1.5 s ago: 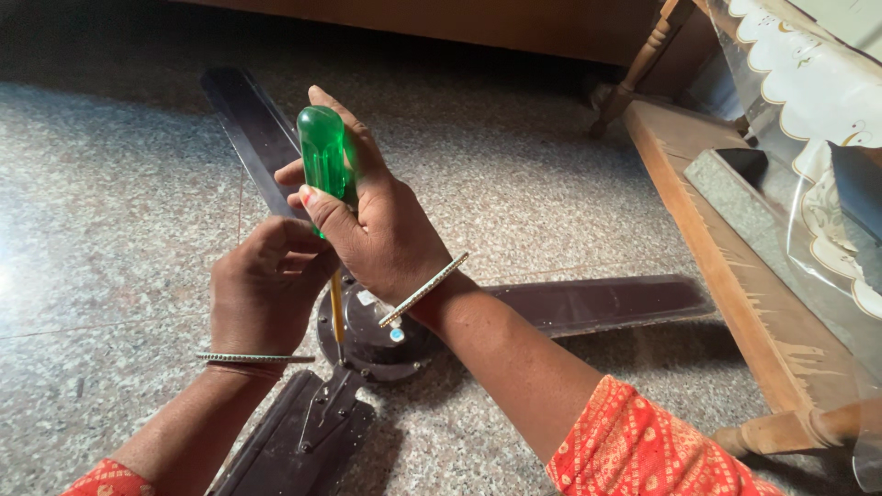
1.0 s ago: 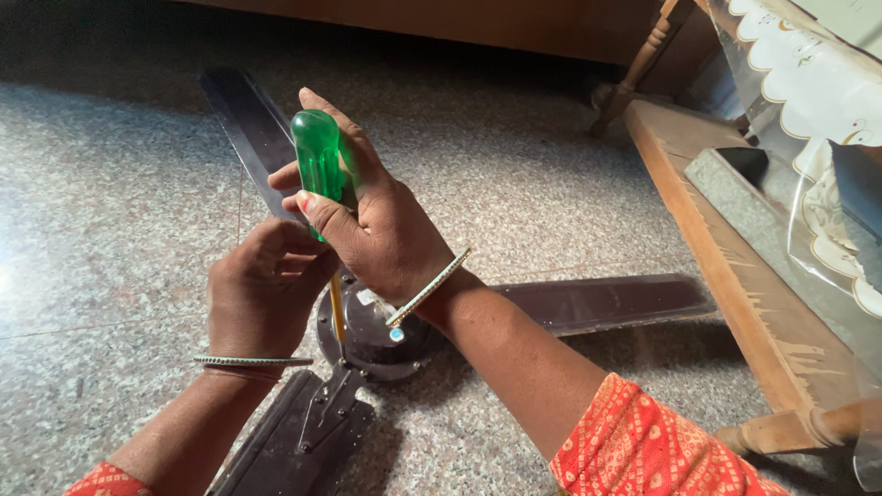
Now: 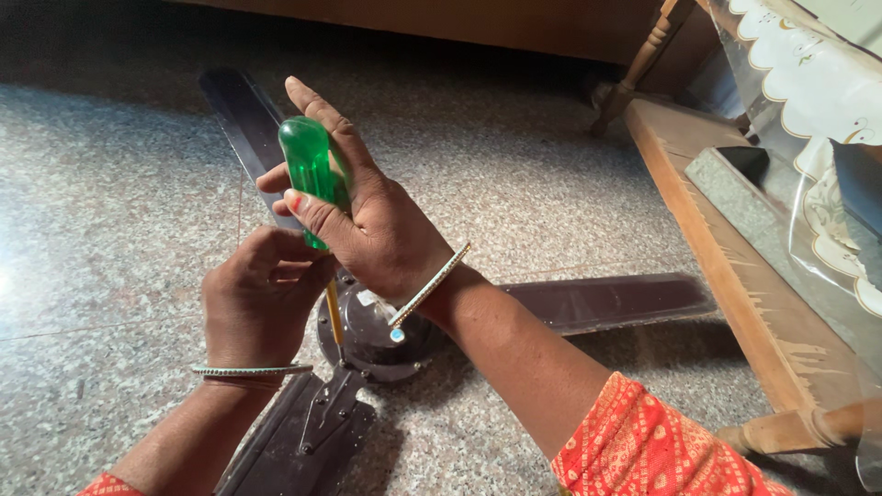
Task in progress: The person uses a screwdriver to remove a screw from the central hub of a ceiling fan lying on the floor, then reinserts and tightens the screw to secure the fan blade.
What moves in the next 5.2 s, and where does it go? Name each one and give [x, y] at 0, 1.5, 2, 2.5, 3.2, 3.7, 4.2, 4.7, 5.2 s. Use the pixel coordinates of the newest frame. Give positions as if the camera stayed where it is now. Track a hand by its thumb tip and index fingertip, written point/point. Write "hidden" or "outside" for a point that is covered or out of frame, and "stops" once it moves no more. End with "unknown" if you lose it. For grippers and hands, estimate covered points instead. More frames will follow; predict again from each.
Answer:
green-handled screwdriver: [318, 231] [285, 287] [298, 304] [306, 295] stops
left hand: [332, 259]/[314, 249] [304, 286]/[265, 260] [297, 274]/[278, 259] [309, 262]/[264, 237] [294, 267]/[261, 247] [313, 278]/[280, 257] [318, 273]/[279, 251] [301, 271]/[285, 223] [303, 258]/[281, 243]
right hand: [287, 201]/[298, 86] [235, 262]/[284, 205] [265, 239]/[285, 225] [255, 243]/[266, 209] [278, 243]/[254, 203] [263, 251]/[300, 206] [280, 239]/[282, 198] [280, 240]/[267, 204] [273, 226]/[265, 185]

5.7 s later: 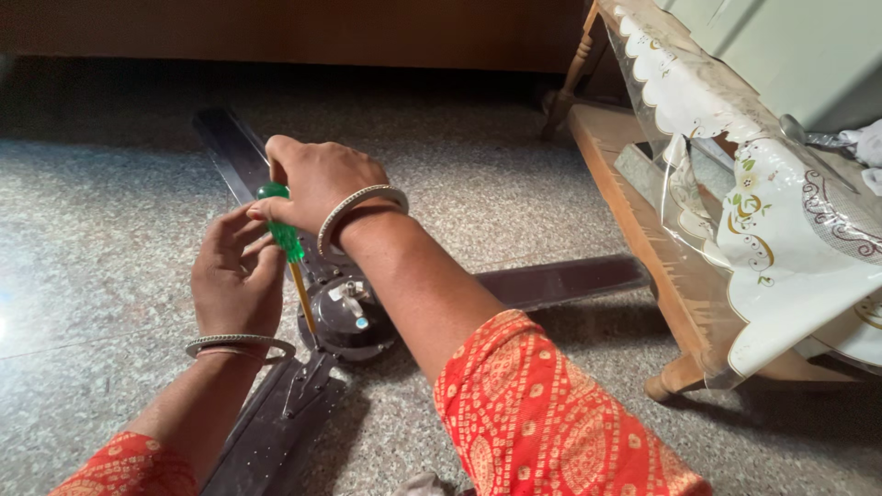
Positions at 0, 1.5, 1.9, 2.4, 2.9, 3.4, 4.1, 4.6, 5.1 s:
green-handled screwdriver: [292, 254] [286, 267] [287, 267] [290, 269] [293, 271] [294, 274] [289, 273] [291, 275] [285, 266]
left hand: [276, 239]/[256, 205] [294, 247]/[259, 241] [292, 248]/[257, 242] [300, 249]/[267, 233] [299, 256]/[266, 238] [298, 258]/[266, 242] [293, 255]/[266, 246] [290, 256]/[250, 244] [273, 249]/[271, 236]
right hand: [251, 213]/[282, 180] [263, 241]/[240, 213] [278, 237]/[235, 223] [283, 242]/[242, 233] [276, 239]/[241, 237] [271, 242]/[234, 238] [253, 243]/[234, 224] [241, 248]/[270, 203] [274, 215]/[252, 205]

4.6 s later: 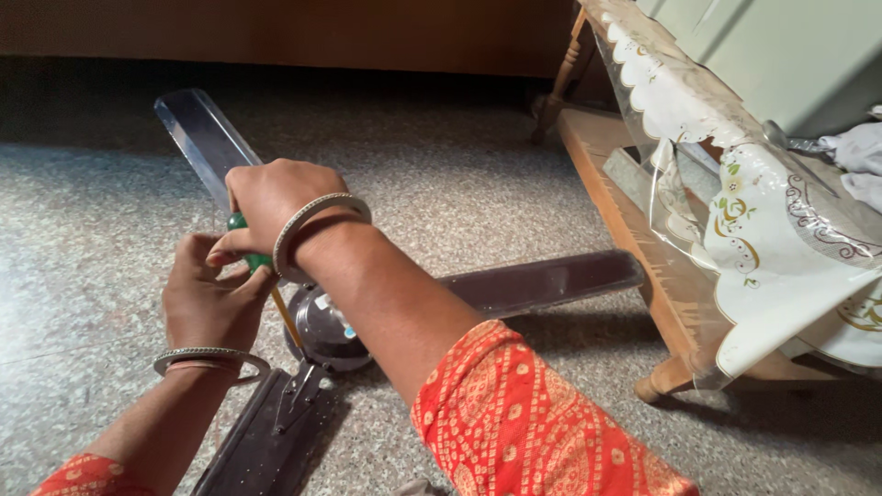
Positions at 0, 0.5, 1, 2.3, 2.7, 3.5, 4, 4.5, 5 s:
left hand: [272, 263]/[230, 251] [254, 255]/[252, 243] [269, 257]/[233, 231] [260, 258]/[238, 245] [258, 261]/[246, 251] [254, 267]/[228, 254] [253, 259]/[235, 242] [272, 269]/[258, 249] [283, 279]/[291, 278]
right hand: [217, 256]/[249, 209] [252, 222]/[231, 211] [228, 235]/[241, 202] [221, 247]/[253, 211] [227, 235]/[265, 210] [202, 253]/[231, 212] [212, 249]/[255, 214] [224, 250]/[253, 213] [190, 257]/[199, 235]

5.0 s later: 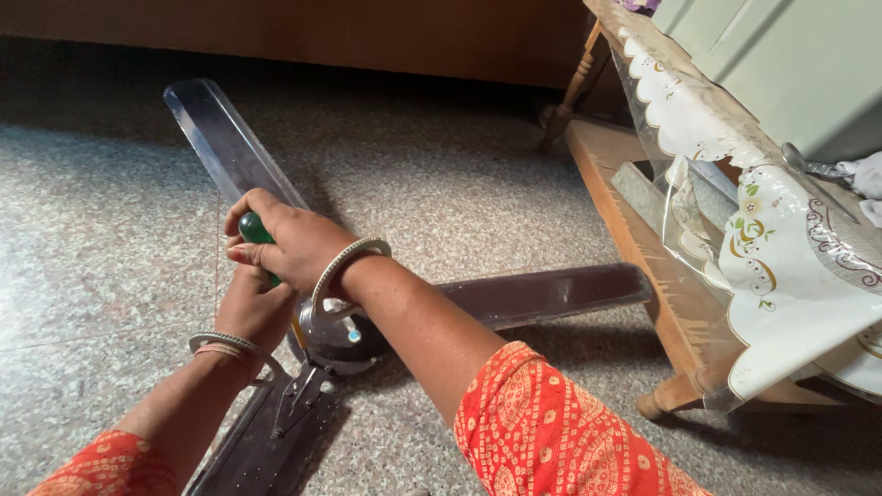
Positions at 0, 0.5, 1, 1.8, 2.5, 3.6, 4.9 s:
left hand: [297, 275]/[303, 274] [293, 265]/[292, 263] [295, 270]/[293, 273] [301, 265]/[295, 260] [297, 247]/[303, 249] [311, 267]/[315, 286] [308, 278]/[307, 266]
right hand: [212, 248]/[220, 226] [217, 231]/[245, 209] [222, 243]/[245, 221] [226, 230]/[247, 207] [230, 219]/[239, 196] [252, 244]/[258, 224] [238, 269]/[260, 246]

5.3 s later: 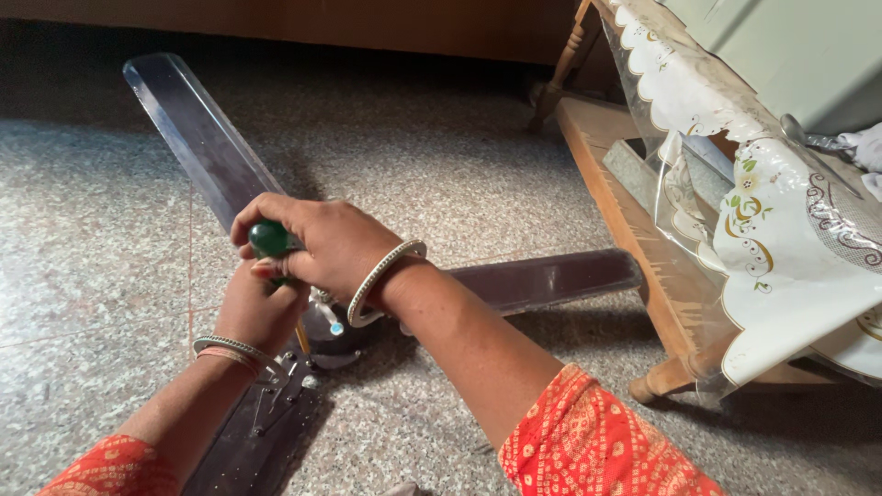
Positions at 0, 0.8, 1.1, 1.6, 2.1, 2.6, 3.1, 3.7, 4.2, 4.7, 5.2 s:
left hand: [307, 271]/[306, 275] [309, 270]/[317, 285] [307, 275]/[311, 290] [310, 278]/[308, 292] [311, 270]/[306, 273] [311, 272]/[304, 270] [312, 274]/[304, 277] [312, 275]/[303, 273] [309, 284]/[314, 297] [309, 282]/[314, 297] [310, 290]/[303, 289]
right hand: [262, 266]/[238, 237] [238, 266]/[216, 221] [248, 255]/[253, 232] [253, 260]/[243, 235] [263, 261]/[232, 230] [266, 269]/[231, 238] [265, 267]/[233, 238] [269, 268]/[238, 241] [258, 282]/[252, 263] [237, 273]/[243, 248] [242, 259]/[248, 240]

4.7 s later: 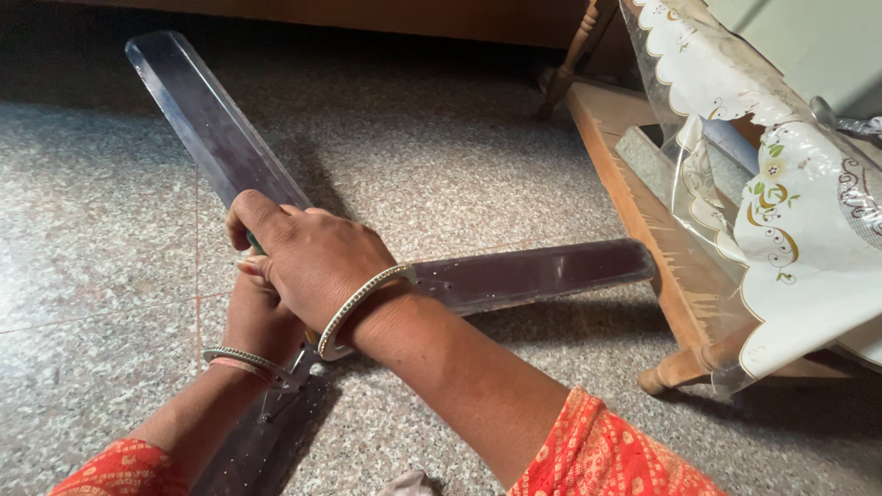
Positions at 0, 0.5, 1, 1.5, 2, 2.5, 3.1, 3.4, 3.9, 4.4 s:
green-handled screwdriver: [280, 287] [278, 286] [277, 286] [275, 285] [263, 293] [284, 288] [300, 274] [294, 277] stops
left hand: [313, 272]/[318, 287] [314, 280]/[307, 279] [307, 282]/[301, 280] [303, 263]/[305, 257] [301, 273]/[288, 256] [311, 272]/[312, 292] [314, 278]/[286, 257] [314, 279]/[295, 262] [303, 292]/[286, 274] [312, 289]/[289, 259]
right hand: [238, 261]/[245, 236] [243, 248]/[249, 228] [221, 263]/[228, 227] [208, 271]/[216, 234] [188, 265]/[215, 236] [236, 246]/[210, 232] [273, 260]/[257, 227] [259, 259]/[241, 225] [253, 263]/[251, 226] [254, 270]/[245, 226]

